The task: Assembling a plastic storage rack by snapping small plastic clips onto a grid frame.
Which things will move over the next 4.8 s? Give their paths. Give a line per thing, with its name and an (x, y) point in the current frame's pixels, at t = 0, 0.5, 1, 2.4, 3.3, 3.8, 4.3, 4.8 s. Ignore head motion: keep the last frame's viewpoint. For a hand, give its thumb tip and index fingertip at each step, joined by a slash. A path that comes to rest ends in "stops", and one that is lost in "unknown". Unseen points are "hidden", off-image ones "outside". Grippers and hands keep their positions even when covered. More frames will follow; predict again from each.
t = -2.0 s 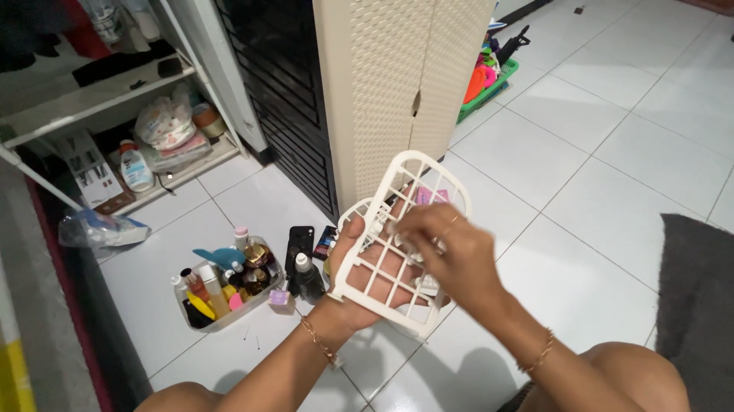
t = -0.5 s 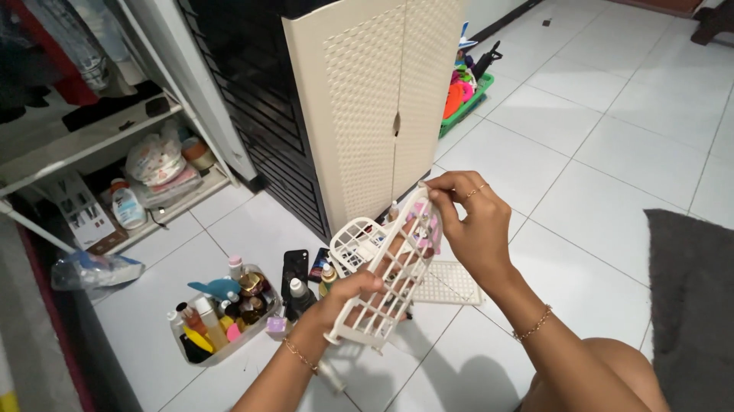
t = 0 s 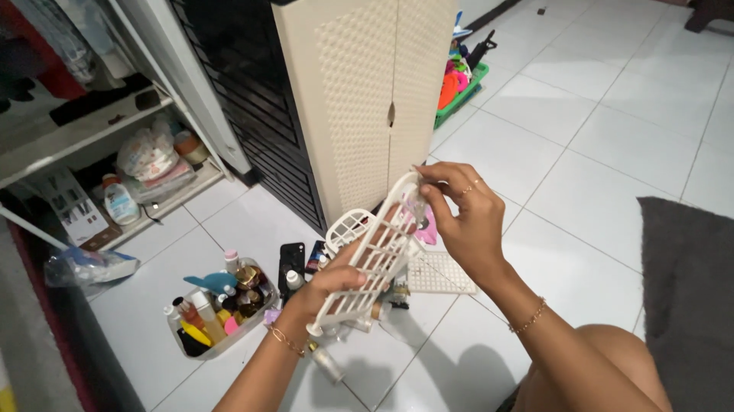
white plastic grid frame with rounded top: (369, 257) (364, 257) (354, 254) (341, 244) (305, 228) (311, 209) (326, 218) (319, 224)
small crumpled greyish wipe: (417, 189) (413, 191) (406, 197) (392, 219) (363, 281) (346, 296) (324, 317) (322, 322)
left hand: (367, 286)/(395, 230) (343, 292)/(369, 238) (328, 303)/(361, 210) (309, 273)/(326, 189) (292, 254)/(282, 180) (307, 244)/(283, 167) (329, 247)/(311, 176) (320, 254)/(299, 180)
right hand: (425, 185)/(422, 171) (420, 187)/(415, 176) (412, 191)/(407, 189) (396, 216)/(394, 210) (366, 279)/(365, 284) (338, 310)/(342, 314) (333, 317)/(328, 320) (334, 328)/(325, 323)

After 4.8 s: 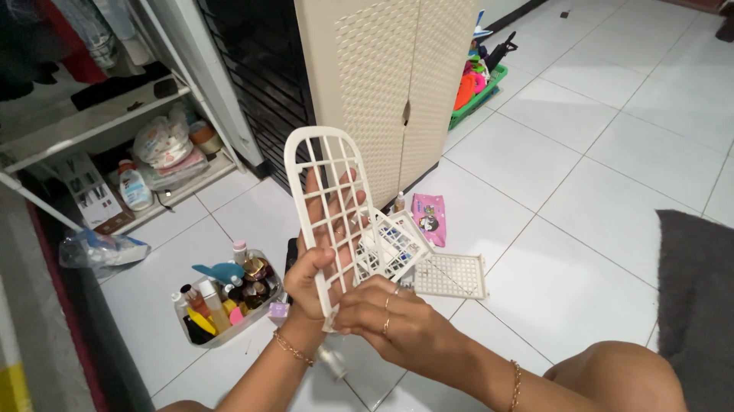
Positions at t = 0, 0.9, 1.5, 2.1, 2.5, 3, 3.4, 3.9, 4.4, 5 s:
white plastic grid frame with rounded top: (333, 220) (291, 190) (276, 190) (277, 193) (282, 191) (315, 210) (312, 223) (265, 208) (287, 204) (295, 199)
small crumpled greyish wipe: (331, 320) hidden hidden (359, 279) (388, 244) (378, 249) (386, 242) (397, 233) (396, 250) (406, 243)
left hand: (332, 251)/(315, 174) (353, 220)/(288, 155) (340, 211)/(259, 148) (346, 217)/(259, 156) (331, 234)/(249, 153) (341, 275)/(298, 167) (347, 287)/(292, 187) (277, 263)/(217, 158) (266, 251)/(221, 157) (283, 243)/(224, 152)
right hand: (344, 327)/(335, 322) (370, 298)/(348, 283) (366, 275)/(365, 274) (362, 291)/(362, 276) (391, 252)/(386, 245) (380, 258)/(375, 245) (382, 265)/(374, 267) (401, 236)/(396, 228) (404, 246)/(387, 236) (415, 226)/(410, 234)

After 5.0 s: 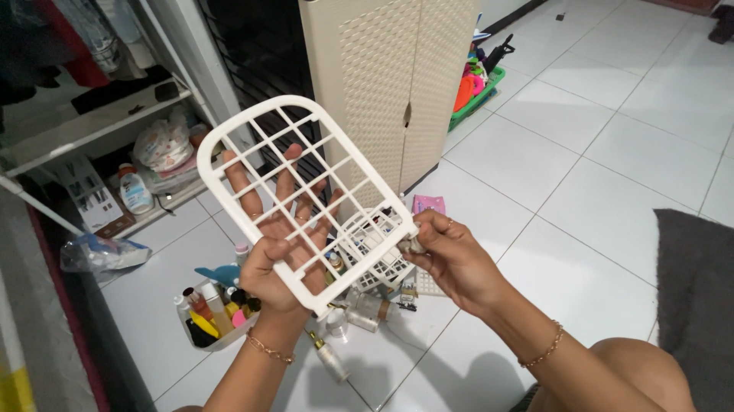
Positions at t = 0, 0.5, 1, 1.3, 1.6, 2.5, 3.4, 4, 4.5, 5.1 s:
white plastic grid frame with rounded top: (304, 200) (313, 204) (312, 201) (330, 201) (354, 211) (359, 211) (359, 218) (368, 220) (366, 220) (370, 226)
small crumpled greyish wipe: (412, 243) (416, 254) (419, 235) (442, 202) (421, 219) (407, 215) (401, 220) (383, 241) (390, 235) (390, 238)
left hand: (294, 243)/(233, 154) (296, 245)/(245, 159) (299, 238)/(244, 155) (326, 254)/(273, 153) (359, 262)/(310, 160) (348, 238)/(329, 181) (349, 250)/(332, 191) (358, 248)/(342, 190) (360, 247)/(342, 188) (360, 258)/(343, 195)
right hand: (421, 226)/(415, 234) (423, 235)/(419, 245) (423, 224)/(423, 226) (453, 193)/(434, 202) (426, 222)/(410, 213) (411, 224)/(410, 208) (408, 222)/(403, 217) (385, 251)/(381, 242) (394, 244)/(390, 235) (392, 242)/(390, 240)

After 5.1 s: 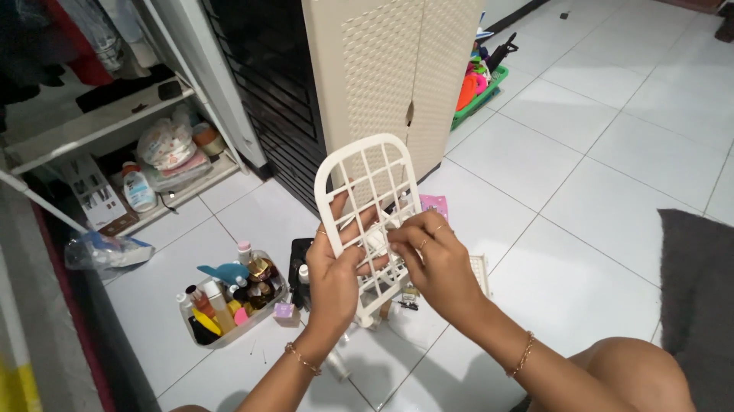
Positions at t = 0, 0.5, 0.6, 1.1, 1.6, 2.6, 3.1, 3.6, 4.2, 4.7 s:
white plastic grid frame with rounded top: (370, 224) (379, 228) (379, 226) (382, 228) (377, 226) (384, 222) (384, 215) (387, 219) (396, 232) (396, 230)
small crumpled greyish wipe: (391, 237) (396, 224) (394, 226) (396, 227) (397, 220) (386, 234) (442, 200) (420, 203) (412, 215) (413, 206)
left hand: (360, 256)/(344, 193) (367, 253)/(356, 199) (369, 253)/(357, 201) (373, 255)/(364, 205) (373, 253)/(365, 206) (376, 259)/(379, 211) (374, 251)/(361, 197) (381, 255)/(368, 200) (391, 261)/(385, 206) (378, 259)/(377, 204)
right hand: (393, 241)/(391, 239) (404, 229)/(401, 222) (400, 233)/(399, 227) (400, 232)/(400, 224) (402, 235)/(403, 228) (389, 250)/(389, 236) (450, 199)/(445, 197) (432, 210)/(425, 199) (422, 219)/(419, 205) (422, 209)/(421, 203)

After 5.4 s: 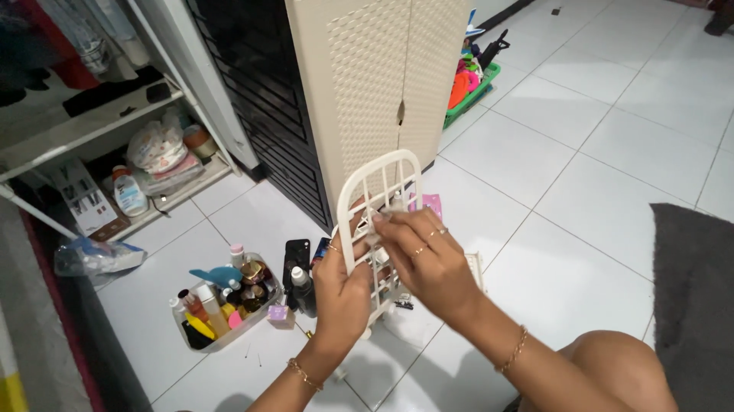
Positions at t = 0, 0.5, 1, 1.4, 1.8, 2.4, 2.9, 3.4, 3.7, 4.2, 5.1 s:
white plastic grid frame with rounded top: (382, 236) (385, 236) (386, 239) (374, 237) (365, 231) (385, 238) (403, 242) (391, 237) (409, 248) (405, 262) (394, 265)
small crumpled greyish wipe: (380, 219) (370, 226) (370, 223) (370, 230) (384, 215) (371, 227) (386, 219) (442, 185) (414, 212) (402, 215) (410, 219)
left hand: (364, 263)/(364, 210) (372, 260)/(374, 219) (368, 258)/(363, 203) (359, 258)/(344, 189) (354, 257)/(338, 188) (357, 274)/(356, 196) (372, 273)/(369, 197) (364, 268)/(359, 195) (384, 276)/(392, 215) (382, 282)/(381, 217) (365, 281)/(376, 223)
right hand: (382, 234)/(379, 220) (374, 252)/(370, 233) (378, 252)/(366, 233) (381, 247)/(371, 228) (391, 230)/(385, 213) (373, 247)/(371, 235) (402, 218)/(402, 211) (453, 195)/(451, 195) (413, 224)/(415, 210) (416, 227)/(412, 225) (419, 217)/(419, 220)

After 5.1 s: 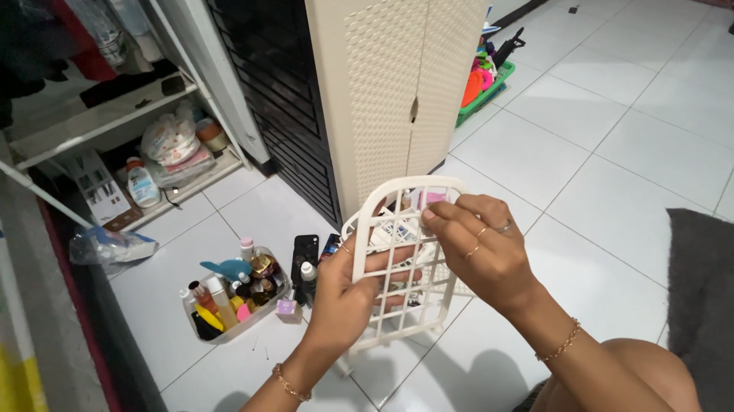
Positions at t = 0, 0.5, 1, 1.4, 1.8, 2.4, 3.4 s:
white plastic grid frame with rounded top: (407, 263) (413, 253) (425, 255) (426, 266) (427, 269) (427, 252) (401, 244)
small crumpled greyish wipe: (425, 217) (423, 207) (478, 185) (432, 199) (418, 208) (458, 191) (465, 183)
left hand: (378, 279)/(390, 220) (378, 284)/(394, 198) (386, 281)/(400, 212) (398, 283)/(416, 225) (390, 284)/(409, 227) (383, 275)/(417, 230) (361, 273)/(378, 220)
right hand: (434, 215)/(435, 218) (431, 218)/(432, 215) (481, 193)/(482, 186) (450, 201)/(442, 195) (434, 215)/(422, 215) (465, 187)/(459, 188) (462, 185)/(460, 191)

